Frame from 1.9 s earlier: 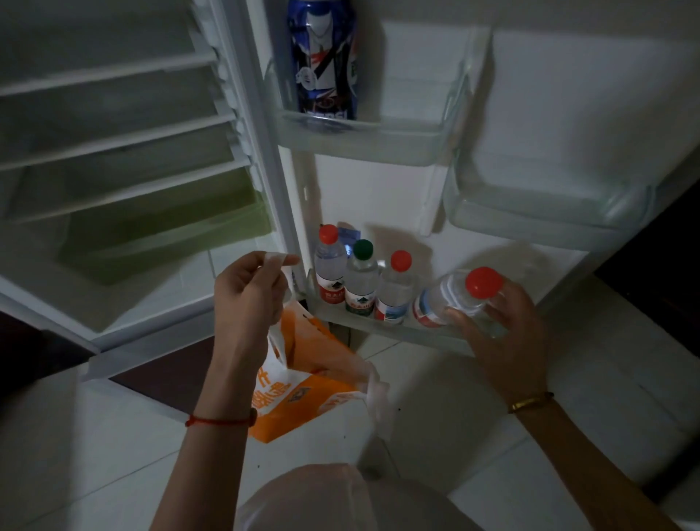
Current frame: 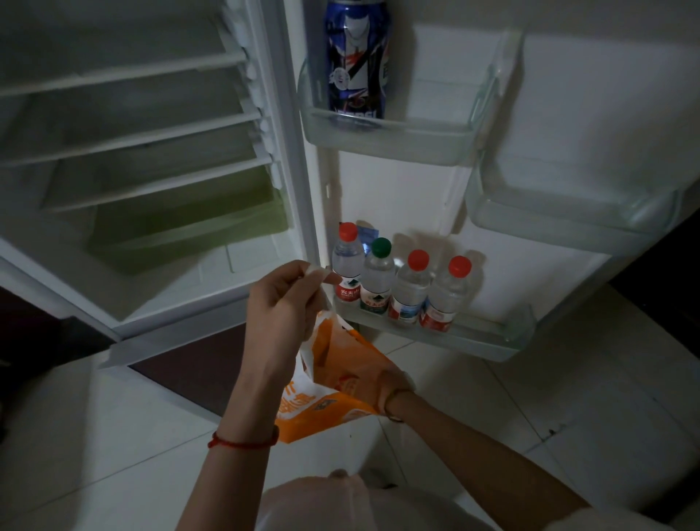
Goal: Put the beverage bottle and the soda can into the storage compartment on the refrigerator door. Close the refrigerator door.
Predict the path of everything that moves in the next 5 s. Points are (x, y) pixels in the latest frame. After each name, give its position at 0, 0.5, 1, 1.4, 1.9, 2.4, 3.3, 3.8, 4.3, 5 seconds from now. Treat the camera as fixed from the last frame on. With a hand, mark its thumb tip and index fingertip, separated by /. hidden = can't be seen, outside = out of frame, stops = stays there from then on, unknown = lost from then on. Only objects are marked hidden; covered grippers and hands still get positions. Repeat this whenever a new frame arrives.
clear bottle with white cap: hidden (355, 380) (378, 371) (419, 354) (515, 308) (494, 305) (487, 307) (486, 315) stops
orange and white bag: (328, 381) (325, 389) (359, 396) (359, 384) (377, 379) (388, 367) (368, 364) (333, 391) (197, 432) (62, 505)
left hand: (314, 272)/(338, 283) (308, 270)/(331, 282) (315, 260)/(337, 266) (348, 269)/(365, 278) (362, 280)/(374, 299) (351, 295)/(361, 310) (332, 306)/(343, 318) (260, 339)/(272, 339) (160, 391)/(169, 398) (55, 379)/(54, 354)
right hand: (322, 384)/(336, 352) (366, 379)/(378, 367) (372, 355)/(387, 353) (425, 332)/(442, 328) (522, 285)/(552, 284) (496, 289)/(505, 286) (506, 295)/(491, 278) (413, 312)/(403, 300) (297, 339)/(291, 331) (195, 350)/(206, 330)

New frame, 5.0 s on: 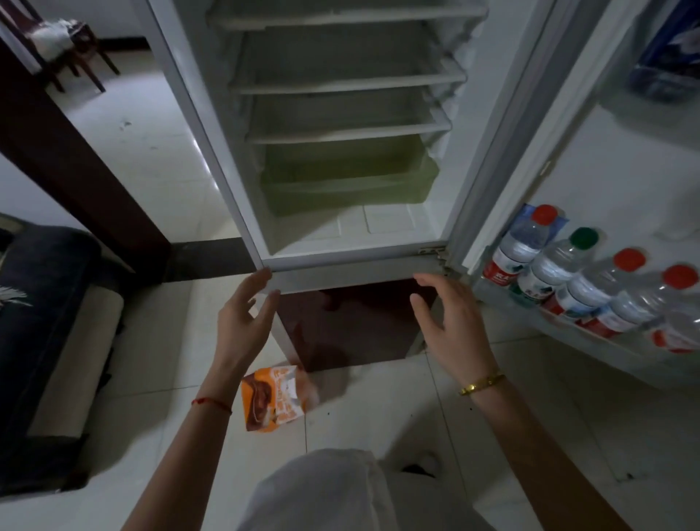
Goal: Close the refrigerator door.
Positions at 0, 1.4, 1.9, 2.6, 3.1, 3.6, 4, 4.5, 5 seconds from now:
refrigerator door: (618, 197) (618, 197) (618, 197) (698, 80) outside outside outside (610, 197) (471, 133)
left hand: (278, 291)/(271, 269) outside outside outside outside outside outside outside outside
right hand: (414, 296)/(414, 280) outside outside outside outside outside outside outside outside

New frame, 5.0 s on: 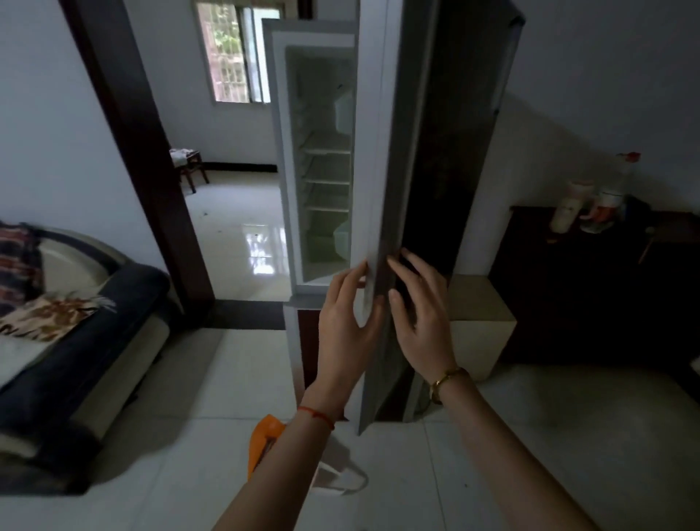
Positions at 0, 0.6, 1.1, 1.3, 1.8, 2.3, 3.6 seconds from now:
refrigerator door: (421, 197) (398, 169) (382, 154) stops
left hand: (381, 297)/(366, 261) (292, 241)/(276, 210) (276, 206)/(261, 182) (278, 199)/(261, 176) (279, 186)/(266, 167) (277, 178)/(266, 168) (275, 177)/(267, 172)
right hand: (393, 290)/(394, 259) (313, 232)/(313, 205) (287, 205)/(291, 179) (289, 198)/(291, 174) (290, 194)/(293, 170) stops

